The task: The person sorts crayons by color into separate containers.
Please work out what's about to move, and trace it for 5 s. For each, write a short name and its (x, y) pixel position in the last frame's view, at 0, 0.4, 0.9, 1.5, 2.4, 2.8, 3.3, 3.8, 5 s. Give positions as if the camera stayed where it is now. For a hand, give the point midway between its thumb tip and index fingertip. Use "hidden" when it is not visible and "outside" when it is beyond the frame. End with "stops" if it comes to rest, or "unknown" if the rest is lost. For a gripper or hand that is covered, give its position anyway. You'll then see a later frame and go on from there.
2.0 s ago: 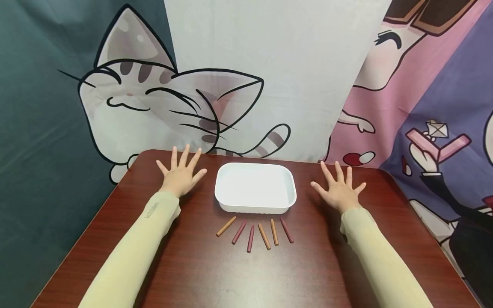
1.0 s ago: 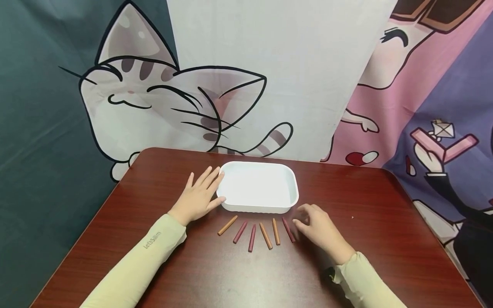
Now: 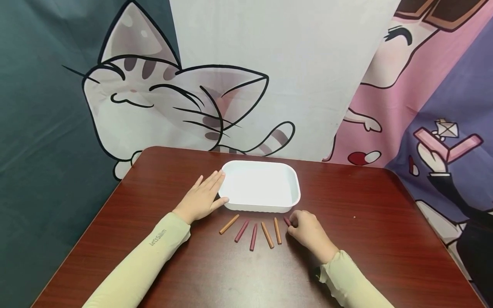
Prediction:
dark red crayon: (290, 227) (290, 225) (281, 213) (261, 187) (239, 180) (234, 185) stops
right hand: (291, 229) (291, 228) (279, 213) (259, 185) (237, 177) (239, 177) (242, 174) (265, 194) (277, 229)

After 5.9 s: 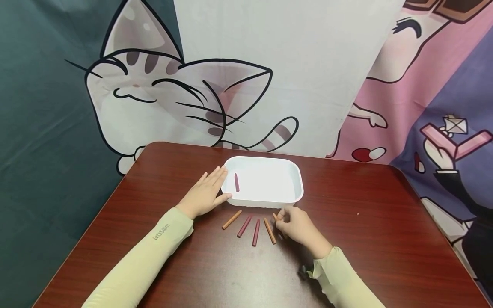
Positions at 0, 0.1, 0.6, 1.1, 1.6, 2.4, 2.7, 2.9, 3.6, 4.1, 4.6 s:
orange crayon: (278, 222) (278, 220) (274, 212) (266, 187) (253, 168) (240, 181) stops
right hand: (278, 224) (277, 223) (273, 208) (265, 183) (252, 164) (246, 173) (246, 172) (250, 170) (264, 185) (267, 209) (269, 222)

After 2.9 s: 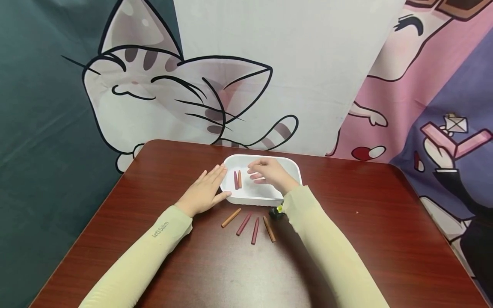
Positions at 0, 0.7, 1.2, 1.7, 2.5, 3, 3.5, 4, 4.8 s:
orange crayon: (269, 228) (269, 228) (269, 228) (269, 228) (269, 227) (270, 226) (269, 221) (268, 219) (259, 187)
right hand: (250, 168) (263, 184) (267, 208) (268, 221) (268, 227) (270, 227) (267, 221) (265, 215) (257, 182)

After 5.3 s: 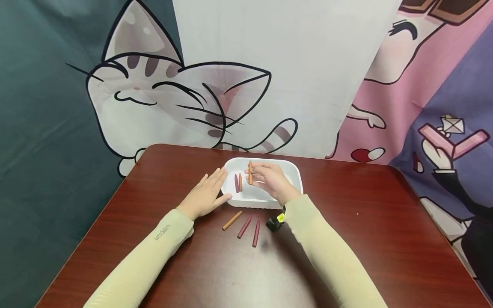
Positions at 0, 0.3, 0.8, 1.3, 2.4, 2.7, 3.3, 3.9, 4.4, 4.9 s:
orange crayon: (250, 173) (246, 176) (243, 180) stops
dark red crayon: (257, 234) (257, 234) (257, 234) (257, 234) (257, 234) (255, 233) (258, 232) (261, 226) (256, 220) (258, 199)
right hand: (248, 168) (245, 172) (250, 174) (252, 172) (255, 221) (257, 224) (259, 229) (260, 226) (255, 213) (258, 191)

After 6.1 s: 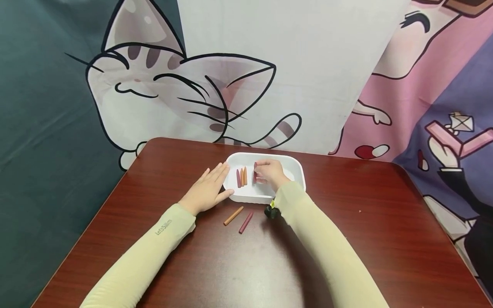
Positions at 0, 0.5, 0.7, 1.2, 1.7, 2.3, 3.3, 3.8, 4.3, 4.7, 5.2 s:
dark red crayon: (246, 222) (246, 222) (246, 222) (246, 222) (246, 222) (244, 225) (247, 210) (255, 192) (260, 168) (259, 168) (253, 175)
right hand: (254, 167) (253, 167) (252, 168) (255, 184) (246, 217) (242, 229) (242, 211) (252, 186) (260, 161) (259, 164) (263, 166)

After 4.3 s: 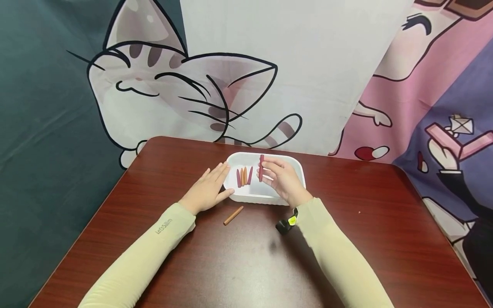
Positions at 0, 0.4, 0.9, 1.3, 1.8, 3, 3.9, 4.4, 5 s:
dark red crayon: (261, 168) (260, 168) (253, 175) stops
orange crayon: (233, 215) (233, 215) (233, 215) (233, 215) (233, 215) (231, 218) (234, 221) (243, 218) (251, 206)
right hand: (261, 161) (260, 164) (263, 166) (262, 166) (255, 187) (227, 222) (229, 225) (240, 218) (249, 200)

